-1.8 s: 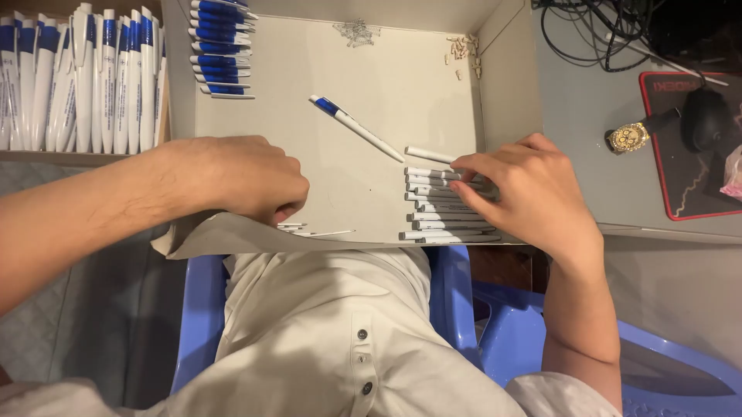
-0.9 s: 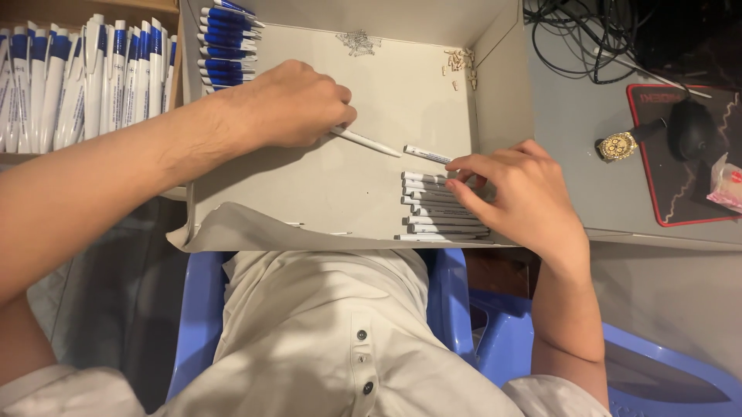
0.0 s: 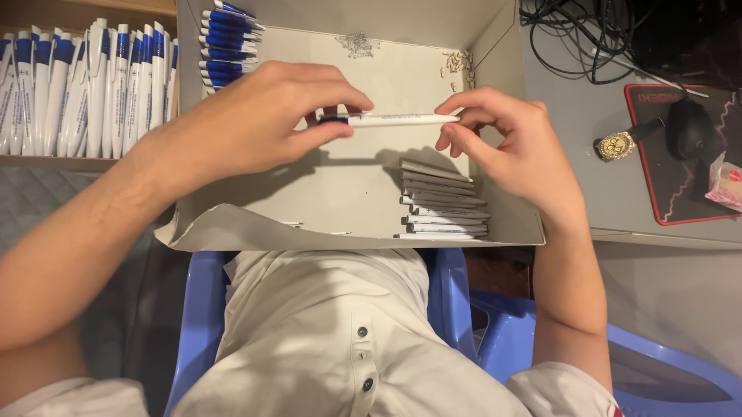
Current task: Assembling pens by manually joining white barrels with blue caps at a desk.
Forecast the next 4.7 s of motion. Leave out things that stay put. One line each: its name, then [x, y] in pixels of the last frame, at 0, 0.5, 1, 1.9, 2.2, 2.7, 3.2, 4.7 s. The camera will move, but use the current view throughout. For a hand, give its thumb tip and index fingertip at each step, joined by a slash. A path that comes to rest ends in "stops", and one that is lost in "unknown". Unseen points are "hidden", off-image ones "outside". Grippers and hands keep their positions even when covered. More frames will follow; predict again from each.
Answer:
white pen barrel: [403, 119] [396, 148] [399, 149] [399, 154] [396, 157] [398, 158] stops
blue pen cap with white clip: [334, 118] [328, 148] [332, 155] [332, 156] stops
left hand: [350, 131]/[366, 111] [310, 161]/[330, 139] [325, 164]/[337, 151] [331, 169]/[339, 155] [329, 166]/[334, 161] [331, 167]/[337, 160] [332, 167]/[335, 161] [335, 171]/[340, 165]
right hand: [446, 127]/[440, 119] [440, 156]/[434, 152] [439, 155]/[431, 148] [440, 155]/[433, 158] [440, 159]/[433, 160] [437, 162]/[433, 167] [438, 161]/[438, 178] [437, 164]/[436, 178]

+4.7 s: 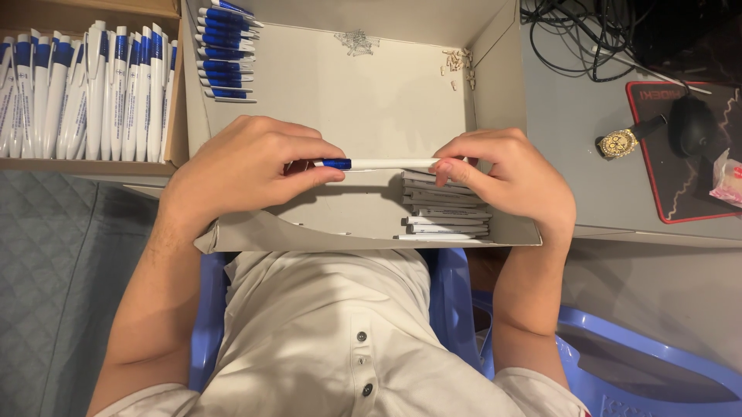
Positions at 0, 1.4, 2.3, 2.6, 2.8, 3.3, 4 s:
left hand: [336, 172]/[341, 166] [337, 173]/[345, 158] [337, 169]/[339, 153] [335, 166]/[333, 165] [334, 164]/[334, 166] [336, 178]/[342, 150] [338, 184]/[341, 152]

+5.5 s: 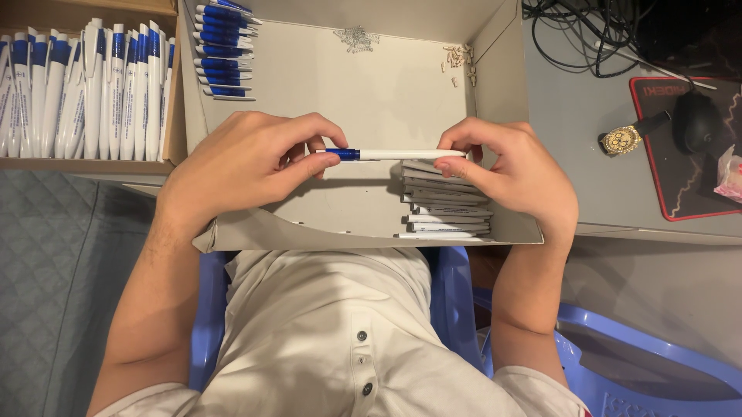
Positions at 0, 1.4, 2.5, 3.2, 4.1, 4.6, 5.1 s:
white pen barrel: [409, 154] [410, 154] [412, 156] [411, 155] [421, 137] [408, 154] [409, 157]
blue pen cap with white clip: [342, 154] [344, 154] [346, 158] [347, 153] [284, 90] hidden hidden
thin white ink refill: hidden hidden hidden hidden [368, 125] [357, 154] [358, 159]
left hand: [332, 159]/[338, 149] [333, 162]/[338, 152] [334, 162]/[338, 156] [334, 160]/[337, 157] [281, 110]/[286, 90] unknown
right hand: [440, 160]/[444, 159] [441, 157]/[444, 162] [438, 162]/[444, 159] [440, 157]/[441, 165] [451, 147]/[452, 155] [443, 159]/[441, 164] [448, 160]/[439, 169]

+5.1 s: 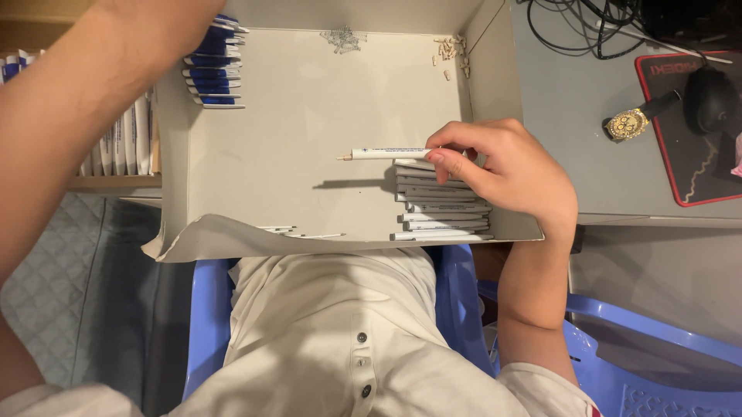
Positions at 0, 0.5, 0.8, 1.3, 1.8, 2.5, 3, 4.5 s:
white pen barrel: [397, 153] [401, 135] [408, 138] [423, 148] [424, 146] [425, 142] [427, 137] [420, 144]
thin white ink refill: [344, 158] [351, 129] [359, 135] [371, 145] [344, 140] [316, 129] [306, 101] [274, 174]
left hand: [171, 28]/[161, 22] [311, 142]/[319, 86] [370, 143]/[327, 127] [363, 142]/[308, 151] [302, 137]/[258, 147] [263, 137]/[222, 140] [255, 116]/[223, 117] [224, 140]/[229, 150]
right hand: [436, 153]/[427, 163] [437, 143]/[437, 152] [437, 147]/[431, 146] [431, 155]/[419, 156] [435, 152]/[420, 153] [436, 150]/[421, 150] [437, 146]/[426, 143] [431, 151]/[420, 150]

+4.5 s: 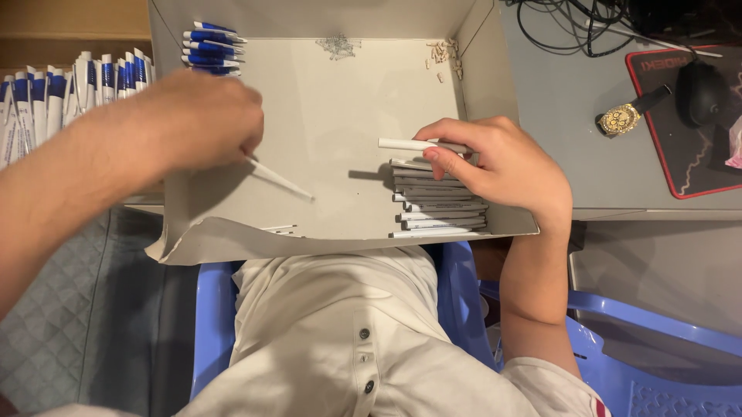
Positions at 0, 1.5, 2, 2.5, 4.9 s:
white pen barrel: [420, 145] [416, 152] [411, 155] [427, 131] hidden
left hand: [229, 146]/[234, 156] [390, 54]/[393, 46] unknown
right hand: [431, 151]/[420, 151] [424, 156]/[416, 149] [420, 159]/[412, 150] [430, 139]/[425, 135] [414, 145]/[417, 152]

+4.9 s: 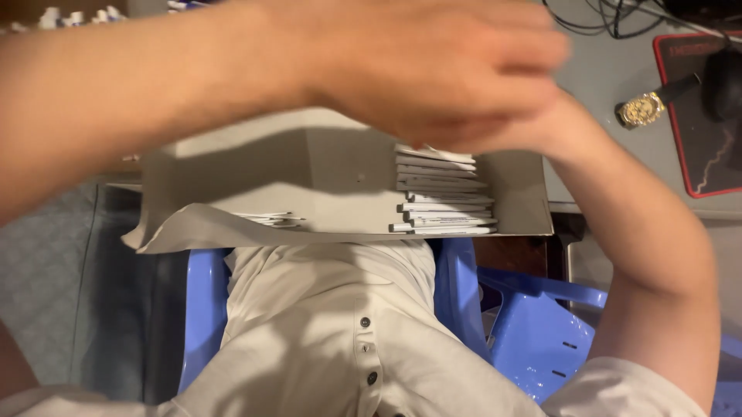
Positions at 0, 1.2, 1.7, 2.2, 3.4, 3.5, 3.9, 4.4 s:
white pen with blue cap: hidden hidden hidden [223, 23] [367, 108] [371, 108] [364, 113] [365, 96]
right hand: [420, 132]/[422, 139] [451, 112]/[443, 115] [441, 108]/[430, 116] [436, 95]/[422, 97] [423, 117]/[409, 108] [420, 120]/[405, 108] [428, 94]/[414, 106] [420, 113]/[403, 95]

